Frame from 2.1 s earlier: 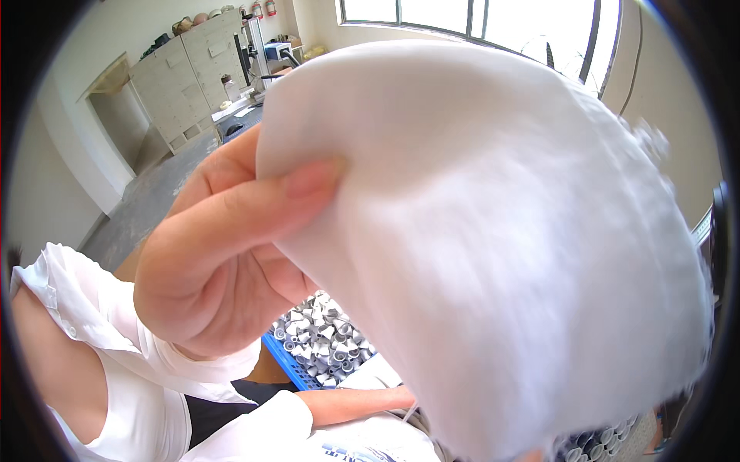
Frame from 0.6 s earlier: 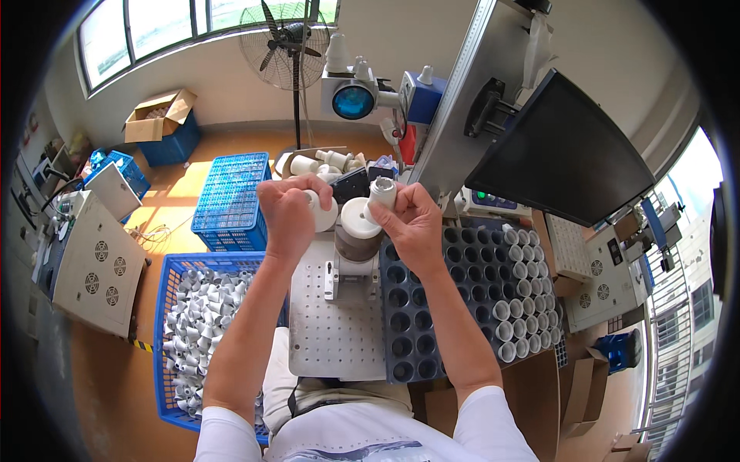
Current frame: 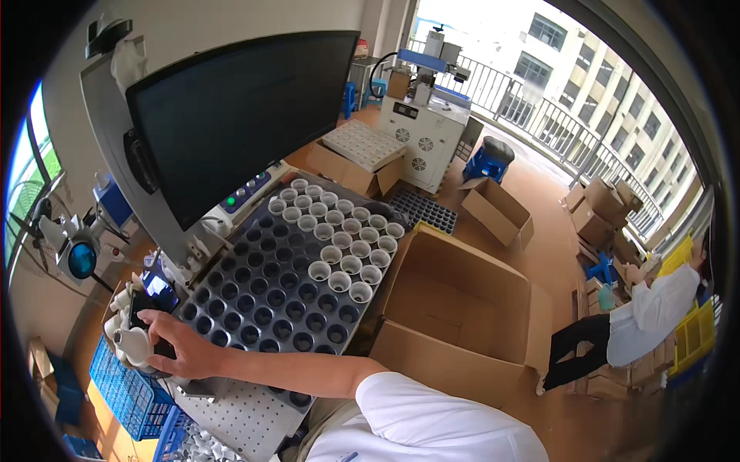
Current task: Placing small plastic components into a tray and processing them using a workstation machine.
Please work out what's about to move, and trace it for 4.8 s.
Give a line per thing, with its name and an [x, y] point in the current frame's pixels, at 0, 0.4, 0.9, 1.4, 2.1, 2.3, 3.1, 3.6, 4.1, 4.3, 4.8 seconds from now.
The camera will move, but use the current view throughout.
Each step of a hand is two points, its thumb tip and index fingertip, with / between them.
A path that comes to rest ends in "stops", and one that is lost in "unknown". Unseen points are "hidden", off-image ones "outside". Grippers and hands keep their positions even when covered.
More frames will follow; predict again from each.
white plastic cone housing: [318, 271] [318, 271] [319, 274] [287, 281] [244, 291] [231, 302] [229, 298] [229, 299] [237, 294] [238, 294] [149, 284]
left hand: [163, 421]/[173, 423] [178, 448]/[185, 451] [242, 428]/[240, 426] [248, 413]/[248, 415] [259, 426]/[261, 424] [260, 434]/[262, 433] [243, 425]/[244, 425] [245, 427]/[249, 426] [232, 431]/[235, 426] [168, 413]/[165, 400] [124, 325]/[137, 320]
right hand: [156, 359]/[160, 341] [288, 342]/[291, 332] [302, 302]/[296, 288] [300, 279]/[297, 272] [242, 297]/[253, 286] [232, 307]/[243, 295] [227, 308]/[235, 297] [228, 307]/[238, 297] [235, 299]/[248, 289] [236, 296]/[249, 289] [149, 283]/[165, 280]

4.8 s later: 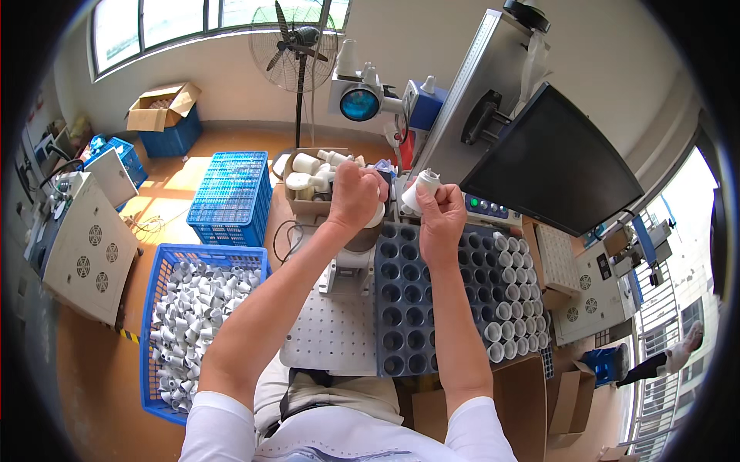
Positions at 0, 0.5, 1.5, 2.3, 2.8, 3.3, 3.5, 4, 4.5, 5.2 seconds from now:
white plastic cone housing: [422, 191] [379, 203] [366, 200] [366, 200] [366, 200] [366, 200] [366, 200] [366, 200] [366, 200] hidden
white plastic cone housing: [503, 311] [503, 311] [482, 277] [416, 251] [416, 250] [417, 249] [417, 250] [418, 251] [420, 248] [380, 204]
left hand: [364, 184]/[376, 194] [190, 286]/[197, 288] [295, 329]/[295, 330] [298, 344]/[300, 342] [298, 343]/[301, 341] [300, 344]/[301, 344] [300, 344]/[301, 343] [301, 345]/[301, 344] [294, 296]/[301, 290] [190, 289]/[195, 292]
right hand: [420, 190]/[430, 202] [380, 231]/[396, 228] [480, 285]/[487, 274] [409, 255]/[423, 260] [411, 254]/[422, 258] [412, 255]/[423, 259] [412, 255]/[422, 256] [412, 255]/[422, 254] [415, 250]/[425, 254] [365, 208]/[379, 217]

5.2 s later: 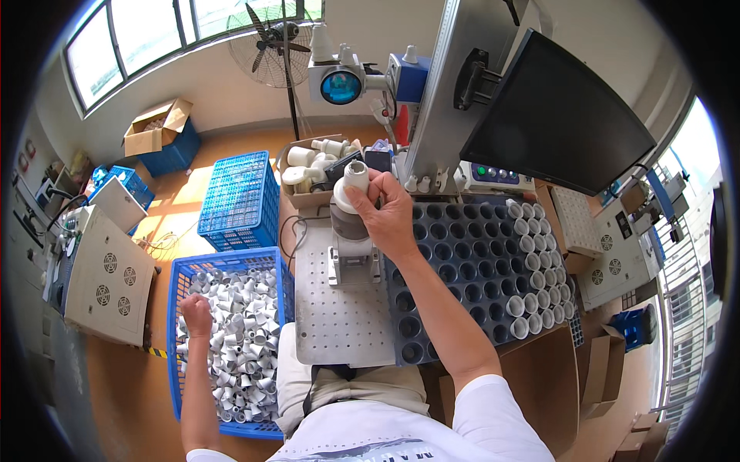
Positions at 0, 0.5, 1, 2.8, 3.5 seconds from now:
white plastic cone housing: [516, 306] [488, 283] [458, 259] hidden [406, 223]
left hand: [196, 306]/[201, 307] [255, 329]/[260, 318] [328, 333]/[327, 332] [334, 336]/[330, 339] [326, 325]/[323, 329]
right hand: [341, 192]/[359, 198] [492, 304]/[494, 278] [461, 271]/[465, 250] unknown

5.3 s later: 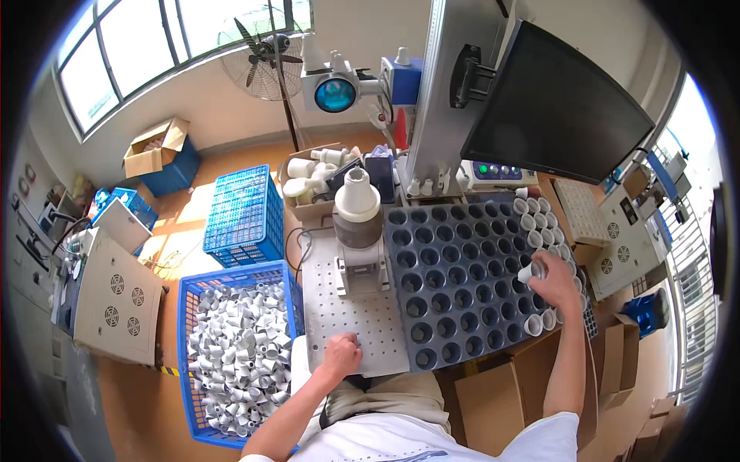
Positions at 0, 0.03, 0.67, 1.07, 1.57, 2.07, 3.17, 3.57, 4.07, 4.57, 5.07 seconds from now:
white plastic cone housing: [356, 192] [356, 192] [356, 192] [356, 192] [356, 192] [356, 192] [270, 221] hidden hidden hidden hidden
white plastic cone housing: [531, 273] [516, 265] [410, 229] [408, 227] [408, 227] [409, 227] [351, 190] [336, 194] [344, 191] stops
white plastic cone housing: [533, 325] [533, 325] [533, 325] [533, 325] [533, 325] [533, 325] [533, 325] [533, 325] [534, 318] [479, 273] [421, 230]
right hand: [531, 283]/[533, 262] [519, 277]/[521, 256] [404, 235]/[424, 235] [403, 233]/[422, 234] [404, 234]/[422, 233] [404, 233]/[422, 233] [351, 196]/[376, 199] [348, 209]/[364, 212] [525, 328]/[530, 305] [482, 282]/[485, 260] [415, 238]/[432, 236]

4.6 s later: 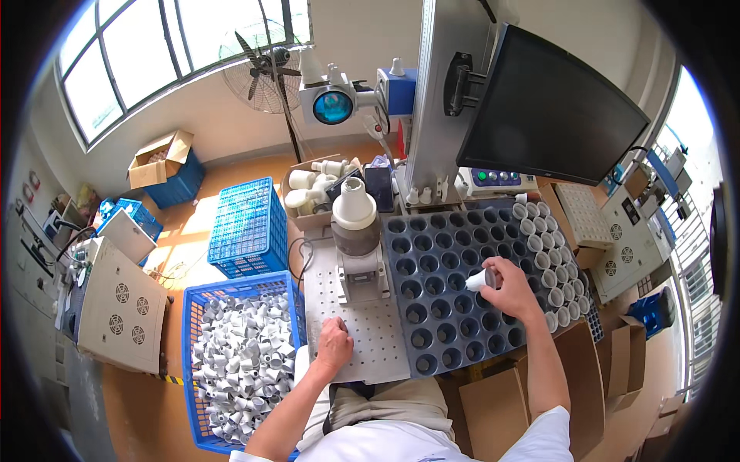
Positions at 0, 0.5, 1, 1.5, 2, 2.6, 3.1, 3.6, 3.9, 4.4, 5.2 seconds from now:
white plastic cone housing: [482, 280] [426, 239] [428, 238] [428, 239] [427, 238] [427, 238] [388, 183] [350, 200] stops
white plastic cone housing: [550, 322] [550, 322] [550, 322] [550, 322] [550, 322] [550, 322] [550, 322] [550, 322] [550, 322] [524, 290] [424, 235]
left hand: [345, 339]/[344, 339] [345, 338]/[344, 338] [346, 338]/[344, 338] [346, 339]/[345, 338] [346, 339]/[345, 338] [335, 335]/[337, 335] [328, 180]/[344, 193] [201, 343]/[204, 342] [260, 339]/[264, 341] [332, 342]/[334, 343] [345, 345]/[343, 345]
right hand: [486, 289]/[488, 268] [420, 247]/[437, 245] [424, 244]/[440, 246] [424, 244]/[436, 243] [424, 245]/[439, 246] [423, 246]/[439, 247] [390, 185]/[405, 195] [373, 231]/[380, 230] [518, 320]/[525, 297] [530, 303]/[531, 280] [421, 241]/[438, 244]

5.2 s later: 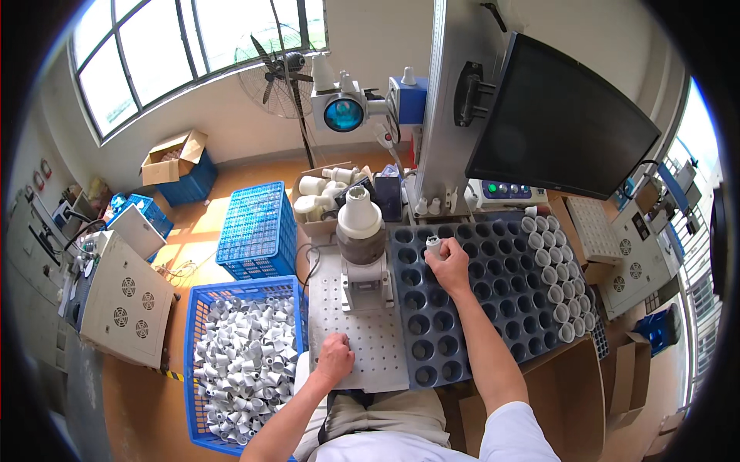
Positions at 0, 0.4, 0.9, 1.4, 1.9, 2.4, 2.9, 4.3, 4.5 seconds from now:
white plastic cone housing: [358, 210] [358, 210] [358, 210] [358, 210] [358, 210] [249, 263] hidden hidden hidden
white plastic cone housing: [434, 247] [433, 246] [434, 247] [433, 248] [451, 237] [366, 208] [360, 209] stops
white plastic cone housing: [528, 224] [528, 224] [528, 224] [528, 224] [528, 224] [528, 224] [528, 224] [417, 242] [416, 242]
left hand: [347, 353]/[346, 352] [347, 354]/[345, 353] [347, 354]/[346, 354] [348, 354]/[346, 355] [307, 259]/[317, 258] [241, 258]/[256, 260] [299, 345]/[301, 348] [366, 361]/[362, 364] [367, 362]/[361, 365]
right hand: [429, 253]/[446, 256] [430, 254]/[446, 257] [429, 253]/[446, 257] [429, 255]/[446, 258] [452, 235]/[458, 245] [363, 214]/[385, 220] [467, 221]/[475, 211] [411, 248]/[429, 248] [411, 247]/[429, 248]

